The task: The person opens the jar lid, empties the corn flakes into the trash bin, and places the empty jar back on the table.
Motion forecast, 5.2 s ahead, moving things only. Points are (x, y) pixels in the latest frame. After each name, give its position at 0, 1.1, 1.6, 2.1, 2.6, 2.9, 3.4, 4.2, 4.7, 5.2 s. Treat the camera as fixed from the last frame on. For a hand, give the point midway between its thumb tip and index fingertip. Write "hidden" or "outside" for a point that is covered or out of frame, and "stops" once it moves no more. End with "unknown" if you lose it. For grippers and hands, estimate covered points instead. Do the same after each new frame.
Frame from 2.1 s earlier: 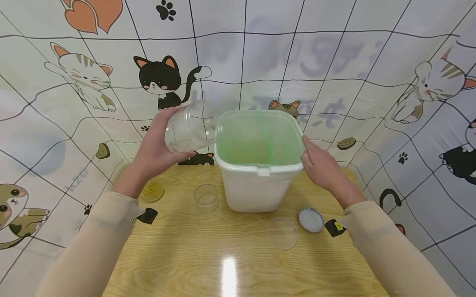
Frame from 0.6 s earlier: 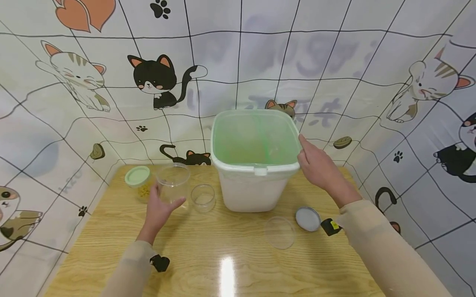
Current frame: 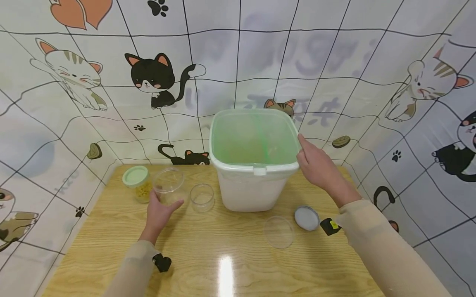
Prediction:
light green jar lid: (135, 176) (135, 176) (135, 176) (135, 176) (135, 176) (135, 176) (136, 177) (140, 178) (138, 183) (130, 184)
left hand: (173, 193) (177, 192) (176, 195) (167, 204) (146, 207) (142, 200) (145, 195) (150, 192) (149, 195) (143, 195)

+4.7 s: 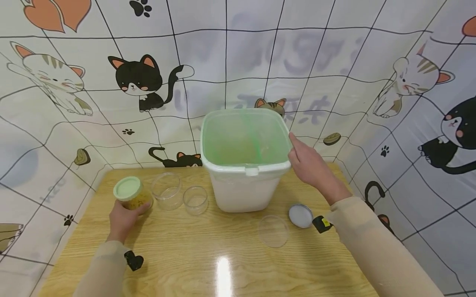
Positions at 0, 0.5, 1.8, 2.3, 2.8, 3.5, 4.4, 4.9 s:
glass jar of corn flakes: (134, 196) (128, 201) (163, 212) (196, 221) (207, 230) (215, 229) (218, 231) (221, 231)
light green jar lid: (127, 188) (119, 189) (161, 196) (196, 206) (211, 214) (223, 215) (231, 222) (233, 222)
left hand: (141, 199) (134, 200) (170, 212) (200, 219) (213, 225) (221, 229) (228, 233) (230, 235)
right hand: (296, 139) (296, 139) (296, 140) (295, 138) (307, 144) (257, 217) (229, 223) (231, 222)

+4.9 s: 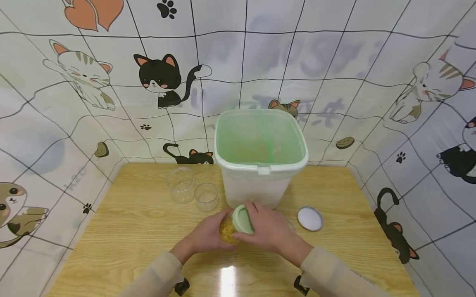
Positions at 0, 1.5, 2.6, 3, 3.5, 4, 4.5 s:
left hand: (240, 232) (235, 232) (234, 229) stops

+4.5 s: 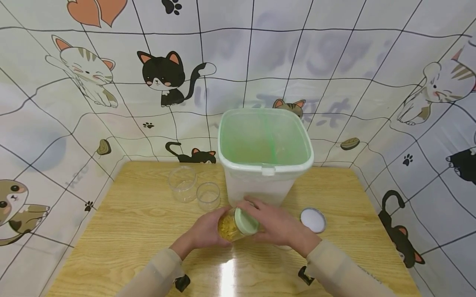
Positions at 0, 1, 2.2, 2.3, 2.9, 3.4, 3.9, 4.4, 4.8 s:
light green jar lid: (246, 220) (248, 221) (249, 222) (251, 222) (265, 221) (287, 223) (314, 213) (331, 207) (337, 211)
right hand: (246, 223) (246, 220) (248, 223) (249, 222) (264, 221) (287, 223) (312, 211) (334, 207) (341, 210)

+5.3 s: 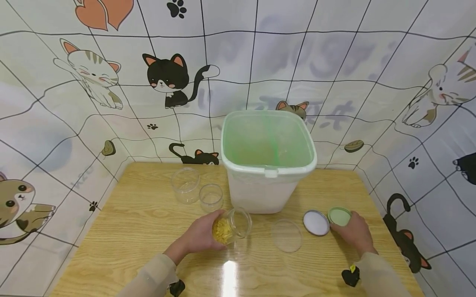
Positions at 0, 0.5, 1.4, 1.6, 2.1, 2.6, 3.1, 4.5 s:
glass jar of corn flakes: (232, 226) (230, 226) (223, 221) (219, 216) (205, 203) (193, 182) (188, 165) (204, 129)
left hand: (229, 230) (227, 229) (221, 224) (217, 221) (203, 206) (192, 186) (186, 169) (200, 135)
right hand: (345, 220) (344, 219) (333, 191) (328, 180) (324, 155) (320, 146) stops

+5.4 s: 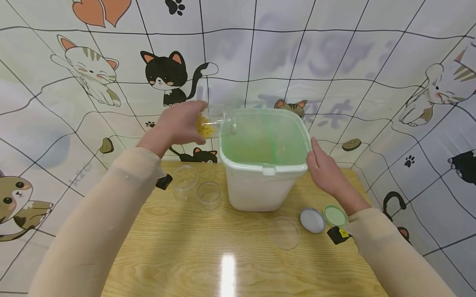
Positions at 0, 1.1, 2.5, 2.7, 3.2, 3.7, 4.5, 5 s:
glass jar of corn flakes: (216, 123) (223, 123) (225, 124) stops
left hand: (208, 124) (213, 117) (215, 114) stops

